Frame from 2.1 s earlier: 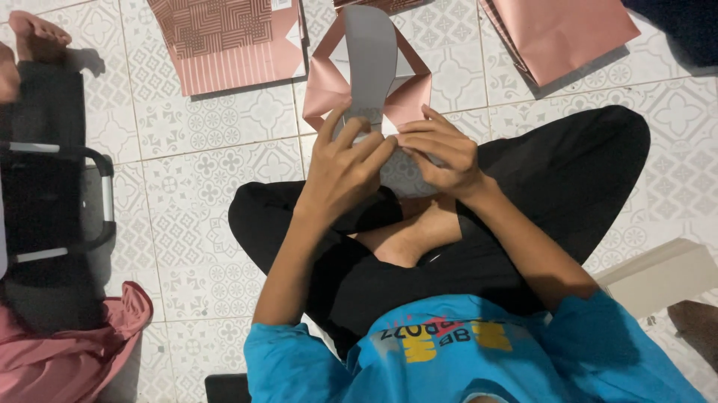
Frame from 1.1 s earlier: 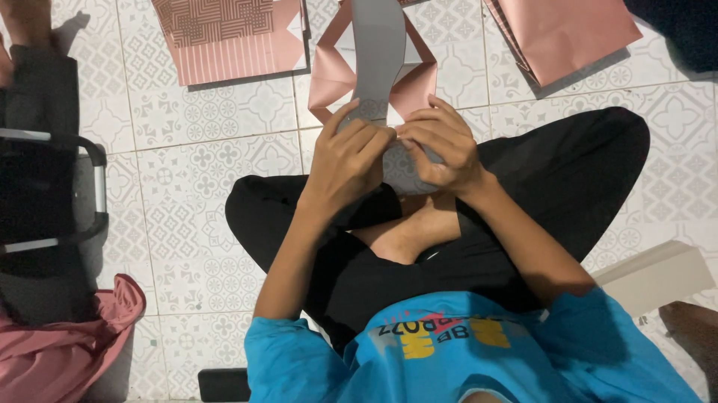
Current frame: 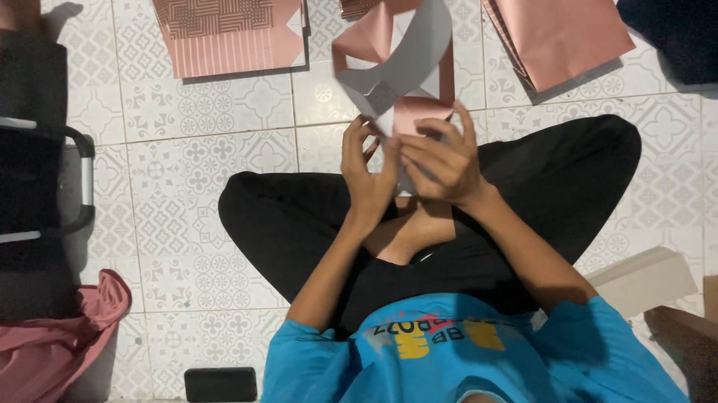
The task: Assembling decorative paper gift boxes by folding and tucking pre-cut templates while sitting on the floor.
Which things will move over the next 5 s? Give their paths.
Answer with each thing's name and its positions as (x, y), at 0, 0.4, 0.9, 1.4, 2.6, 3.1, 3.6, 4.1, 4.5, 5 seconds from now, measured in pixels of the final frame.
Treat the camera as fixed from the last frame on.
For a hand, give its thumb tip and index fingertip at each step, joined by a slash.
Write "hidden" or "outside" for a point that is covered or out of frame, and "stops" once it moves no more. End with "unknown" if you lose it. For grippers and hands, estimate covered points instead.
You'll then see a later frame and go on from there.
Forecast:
pink patterned paper gift bag: (396, 69) (420, 80) (437, 69) (438, 68) (445, 70) (455, 75) (455, 80) (452, 75) (451, 75) (442, 79)
left hand: (399, 135)/(380, 127) (364, 108)/(367, 107) (426, 139)/(415, 118) (413, 136)/(414, 125) (401, 132)/(401, 126) (416, 136)/(412, 129) (416, 143)/(420, 136) (419, 149)/(425, 139) (426, 136)/(425, 135) (410, 135)/(419, 141)
right hand: (402, 150)/(400, 148) (441, 132)/(442, 115) (455, 129)/(448, 109) (449, 119)/(446, 110) (469, 112)/(467, 104) (462, 124)/(461, 120) (444, 122)/(446, 121) (440, 132)/(436, 124) (432, 124)/(439, 127) (435, 131)/(476, 133)

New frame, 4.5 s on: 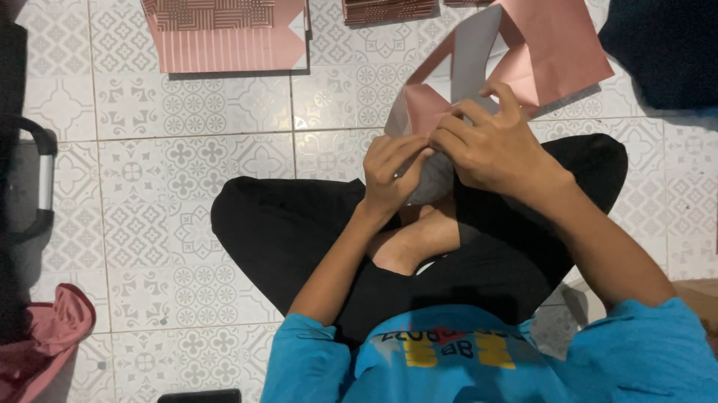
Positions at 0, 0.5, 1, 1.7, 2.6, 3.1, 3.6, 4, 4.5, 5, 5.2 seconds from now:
pink patterned paper gift bag: (460, 85) (449, 89) (456, 97) (373, 96) (374, 109) (379, 111) (374, 114) (369, 112) (365, 112) stops
left hand: (431, 143)/(431, 142) (412, 141)/(422, 148) (427, 153)/(403, 109) (419, 118)/(420, 61) (424, 129)/(427, 79) (435, 134)/(428, 96) (437, 130)/(410, 91) (428, 127)/(402, 78) (421, 131)/(404, 77) (425, 131)/(403, 74) (423, 130)/(404, 88)
right hand: (439, 132)/(445, 135) (441, 139)/(481, 142) (466, 147)/(514, 146) (449, 56)/(449, 47) (437, 69)/(438, 73) (440, 72)/(439, 76) (428, 88)/(433, 85) (428, 103)/(425, 93) (428, 103)/(423, 96) (426, 104)/(421, 99) (424, 107)/(421, 101)

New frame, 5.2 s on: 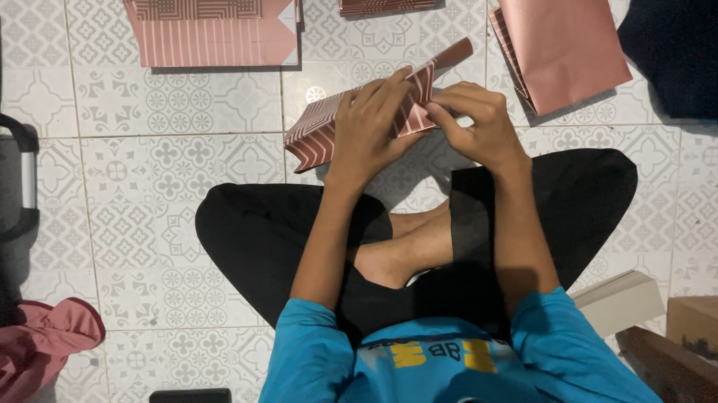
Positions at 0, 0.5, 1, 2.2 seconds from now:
pink patterned paper gift bag: (363, 114) (364, 115) (365, 118) (377, 137)
left hand: (428, 133)/(410, 87) (425, 134)/(414, 87) (421, 136)/(413, 85) (405, 127)/(420, 85)
right hand: (432, 110)/(428, 104) (433, 131)/(428, 111) (434, 114)/(430, 106) (426, 125)/(428, 108)

